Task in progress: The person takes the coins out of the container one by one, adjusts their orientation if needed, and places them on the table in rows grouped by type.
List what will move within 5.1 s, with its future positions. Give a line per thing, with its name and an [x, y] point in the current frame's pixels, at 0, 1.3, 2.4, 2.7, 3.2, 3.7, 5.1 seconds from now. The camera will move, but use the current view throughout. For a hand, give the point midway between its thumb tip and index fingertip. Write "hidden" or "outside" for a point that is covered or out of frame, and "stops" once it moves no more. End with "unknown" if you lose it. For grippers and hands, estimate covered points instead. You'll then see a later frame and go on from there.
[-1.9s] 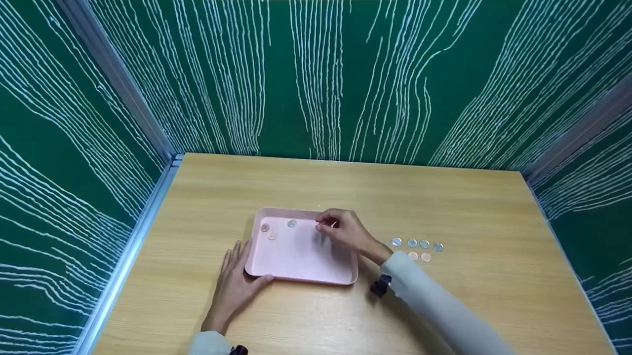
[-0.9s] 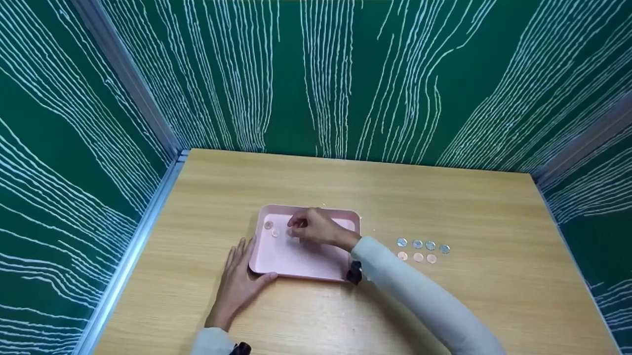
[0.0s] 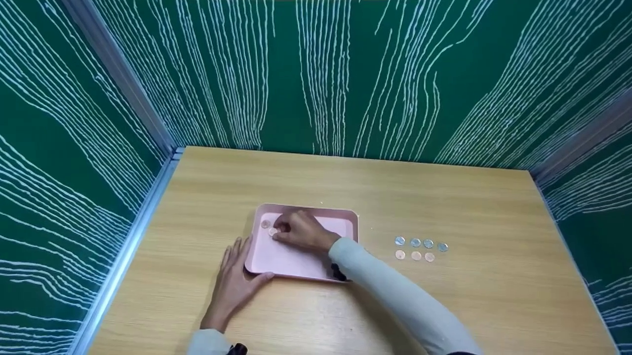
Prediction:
shiny copper coin: [273, 233] [274, 230] [316, 233] [338, 235] [382, 238] [424, 246] [445, 261]
right hand: [286, 231] [286, 233] [328, 230] [348, 234] [393, 235] [438, 245] [461, 258]

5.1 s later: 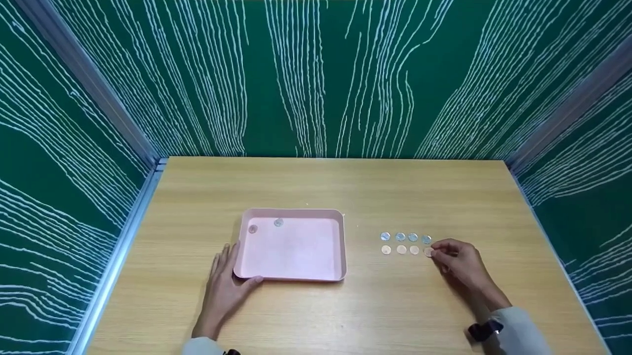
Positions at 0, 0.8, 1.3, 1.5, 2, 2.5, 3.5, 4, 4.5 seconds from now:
right hand: [444, 248] [443, 245] [424, 239] [410, 237] [379, 230] [348, 221] [302, 221] [296, 220] [290, 221]

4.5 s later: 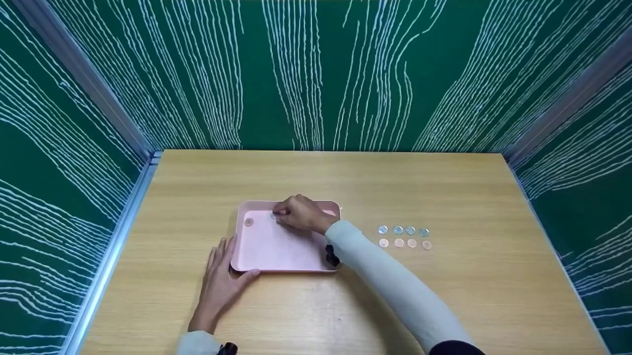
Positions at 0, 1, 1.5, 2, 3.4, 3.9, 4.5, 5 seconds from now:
silver coin: [275, 216] [278, 223] [277, 229] [281, 219] [381, 226] [428, 238] [442, 248] [441, 246]
right hand: [287, 215] [291, 222] [288, 227] [294, 217] [394, 222] [444, 235] [458, 244] [456, 242]

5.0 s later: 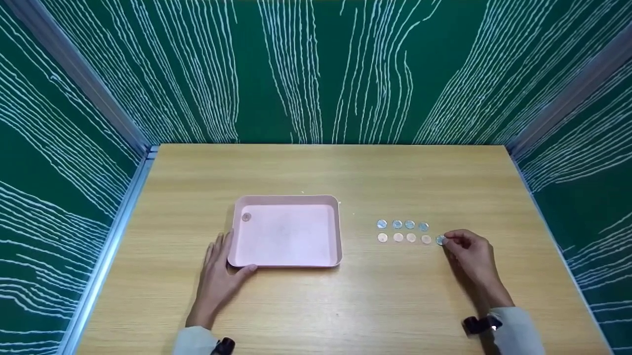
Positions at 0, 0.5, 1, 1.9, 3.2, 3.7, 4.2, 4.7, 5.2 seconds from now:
right hand: [456, 236] [455, 226] [455, 225] [405, 216] [323, 206] [295, 208] [269, 219] [261, 216] [260, 214]

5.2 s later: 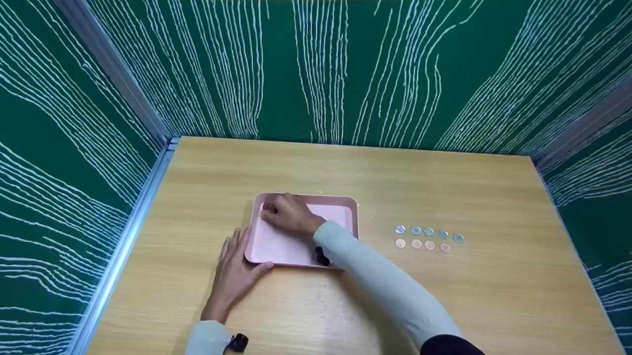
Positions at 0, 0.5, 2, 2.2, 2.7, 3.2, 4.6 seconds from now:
darker copper coin: [265, 213] [264, 214] [328, 213] [349, 210] [417, 215] [464, 238] [462, 250]
right hand: [277, 212] [278, 213] [338, 214] [359, 210] [428, 212] [480, 233] [475, 245]

